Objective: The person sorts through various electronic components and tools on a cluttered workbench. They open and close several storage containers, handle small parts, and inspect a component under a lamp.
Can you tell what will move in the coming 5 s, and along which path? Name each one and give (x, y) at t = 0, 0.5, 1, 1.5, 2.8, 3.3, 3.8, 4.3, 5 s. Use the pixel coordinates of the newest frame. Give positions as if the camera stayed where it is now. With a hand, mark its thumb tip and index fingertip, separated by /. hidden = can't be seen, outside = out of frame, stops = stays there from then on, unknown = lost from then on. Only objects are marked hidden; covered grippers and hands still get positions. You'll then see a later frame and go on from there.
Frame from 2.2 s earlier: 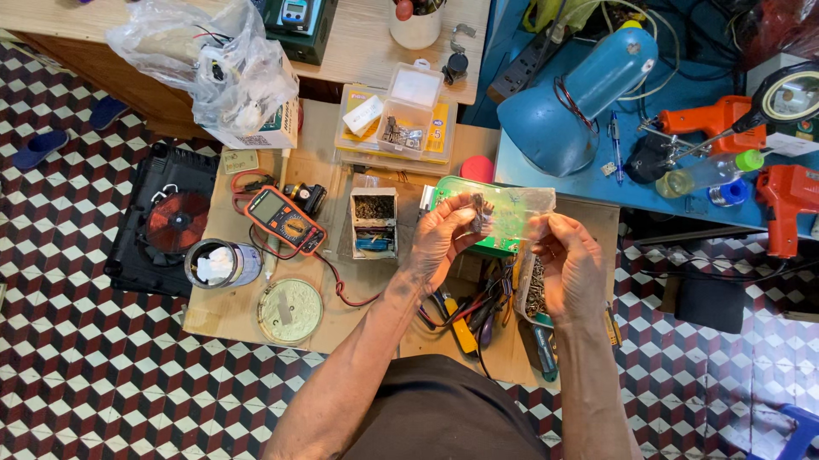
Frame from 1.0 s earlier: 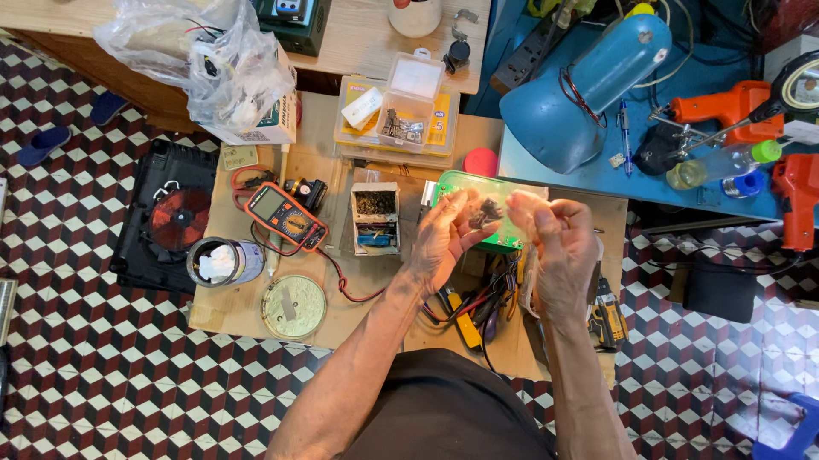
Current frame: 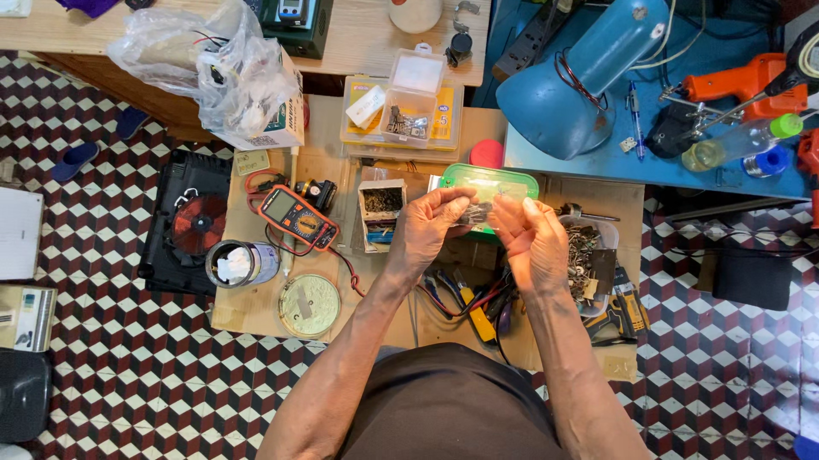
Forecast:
small clear plastic parts bag: (489, 204) (476, 201) (472, 203) (477, 207) (469, 193) (477, 189) (469, 182) (473, 190) (473, 196)
left hand: (463, 200)/(472, 193) (454, 196)/(462, 189) (456, 204)/(462, 199) (462, 212)/(470, 213) (466, 197)/(475, 194) (471, 202)/(475, 199) (449, 182)/(458, 187) (455, 184)/(465, 190) (456, 187)/(467, 196)
right hand: (530, 201)/(523, 197) (512, 206)/(508, 196) (507, 205)/(500, 191) (510, 199)/(500, 183) (512, 192)/(488, 186) (519, 195)/(502, 186) (529, 196)/(524, 181) (504, 206)/(497, 193) (485, 216)/(480, 206)

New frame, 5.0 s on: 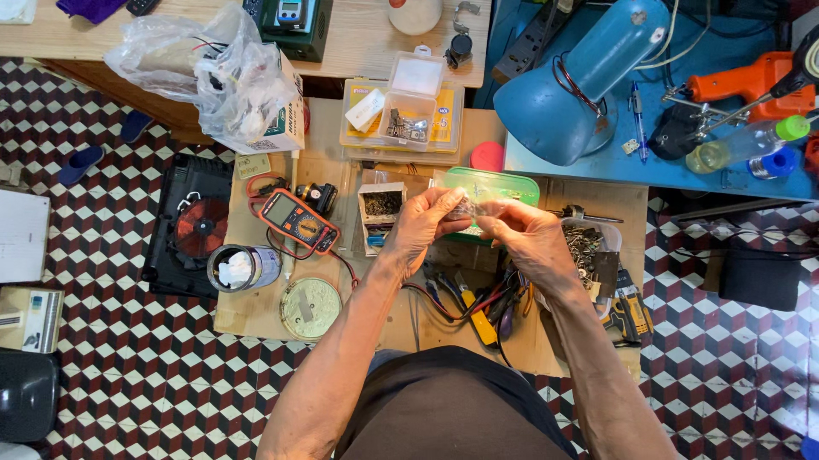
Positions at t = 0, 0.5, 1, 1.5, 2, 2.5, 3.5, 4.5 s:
small clear plastic parts bag: (471, 201) (459, 201) (453, 201) (448, 202) (446, 210) (408, 211) (403, 215) (404, 219)
small black transistor with metal tab: hidden hidden (473, 209) (469, 205) (472, 204) (485, 208) (511, 195) (478, 217)
left hand: (455, 191)/(465, 201) (448, 195)/(460, 197) (446, 192)/(461, 196) (443, 198)/(462, 201) (435, 204)/(454, 203) (387, 211)/(400, 211) (383, 214)/(399, 216) (385, 220)/(401, 223)
right hand: (482, 221)/(478, 211) (484, 208)/(484, 202) (477, 219)/(480, 201) (473, 220)/(478, 201) (475, 214)/(484, 205) (487, 218)/(497, 207) (517, 208)/(522, 199) (487, 227)/(490, 216)

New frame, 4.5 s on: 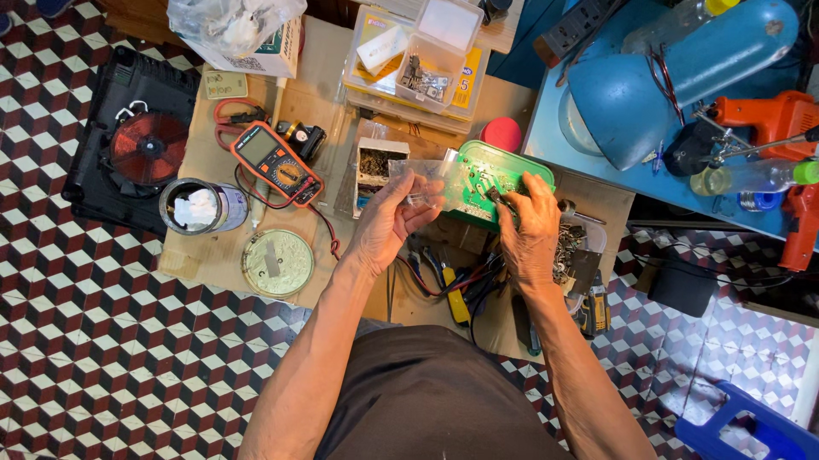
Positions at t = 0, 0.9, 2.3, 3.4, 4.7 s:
small clear plastic parts bag: (425, 180) (428, 186) (442, 184) (463, 194) (526, 211)
left hand: (404, 176)/(418, 183) (403, 179)/(419, 186) (416, 173)/(437, 184) (437, 182)/(458, 181) (495, 198)/(516, 195)
right hand: (501, 208)/(508, 198) (499, 211)/(502, 199) (494, 211)/(507, 212) (508, 205)/(514, 208) (559, 207)/(547, 197)

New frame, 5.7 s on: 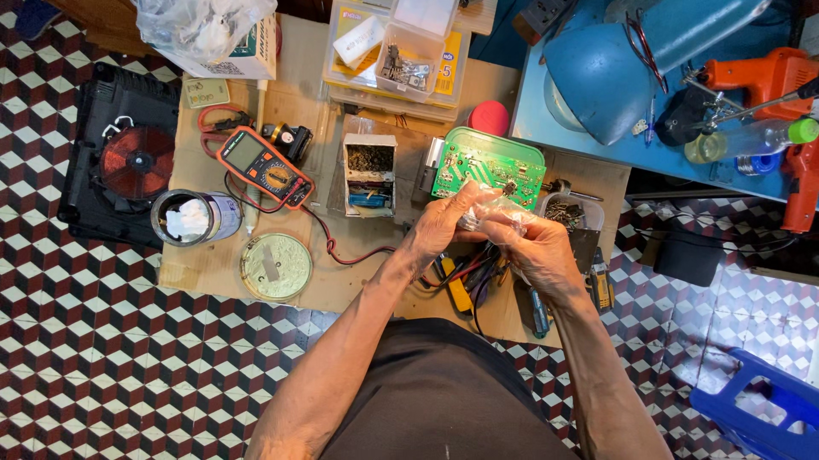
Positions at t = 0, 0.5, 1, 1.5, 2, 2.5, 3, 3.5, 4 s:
small clear plastic parts bag: (493, 212) (489, 211) (481, 214) (457, 235) (459, 232) (460, 230) (469, 224) stops
left hand: (469, 183)/(499, 194) (460, 180)/(496, 191) (455, 195)/(481, 198) (433, 216)/(455, 225) (429, 226)/(448, 232) (430, 220)/(446, 225) (441, 223)/(451, 219) (441, 217)/(450, 211) (436, 212)/(451, 212)
right hand: (493, 228)/(484, 220) (493, 219)/(484, 221) (477, 231)/(471, 229) (452, 252)/(442, 246) (456, 248)/(452, 234) (456, 247)/(454, 231) (464, 246)/(470, 221) (466, 248)/(470, 228) (488, 241)/(483, 234)

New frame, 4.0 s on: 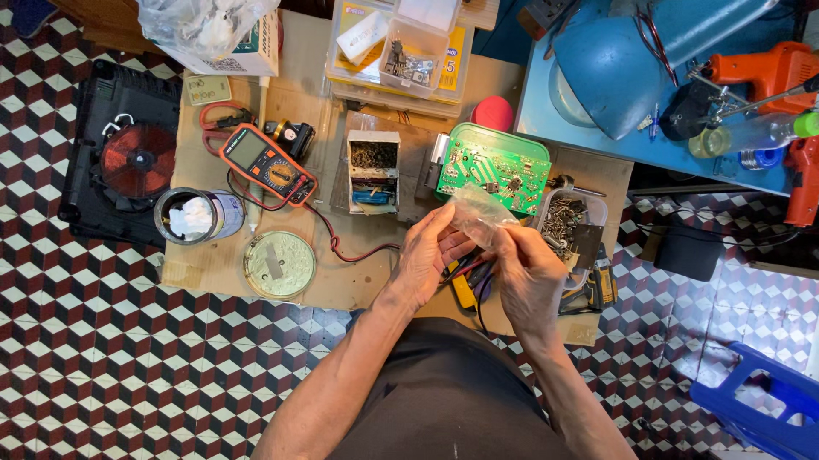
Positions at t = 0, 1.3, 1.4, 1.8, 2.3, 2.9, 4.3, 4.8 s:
small clear plastic parts bag: (481, 217) (420, 44) (427, 48) (424, 58) (422, 52) (411, 34) stops
small black transistor with metal tab: hidden (554, 171) (562, 180) (571, 217) (550, 214) (511, 186) hidden (550, 119)
left hand: (444, 209)/(460, 208) (419, 36)/(423, 36) (418, 26)/(422, 28) (415, 29)/(419, 11) (437, 29)/outside (489, 211)/(493, 188) (571, 131)/(564, 105) (557, 132)/(546, 97)
right hand: (497, 237)/(493, 230) (576, 181)/(561, 175) (584, 190)/(569, 185) (588, 227)/(575, 225) (569, 224)/(557, 219) (529, 189)/(522, 187) (573, 117)/(575, 111) (566, 115)/(566, 107)

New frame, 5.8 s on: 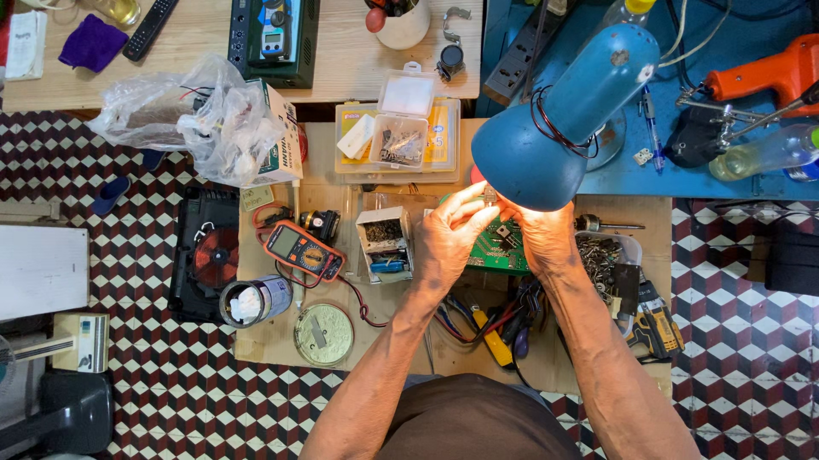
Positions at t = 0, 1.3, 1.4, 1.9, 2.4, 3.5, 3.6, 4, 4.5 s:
right hand: (504, 188)/(505, 178) (502, 187)/(502, 177) (502, 188)/(504, 177) (503, 188)/(504, 179) (500, 189)/(502, 179) (503, 192)/(503, 182) (503, 192)/(503, 182) (509, 191)/(500, 191) (496, 208)/(487, 204)

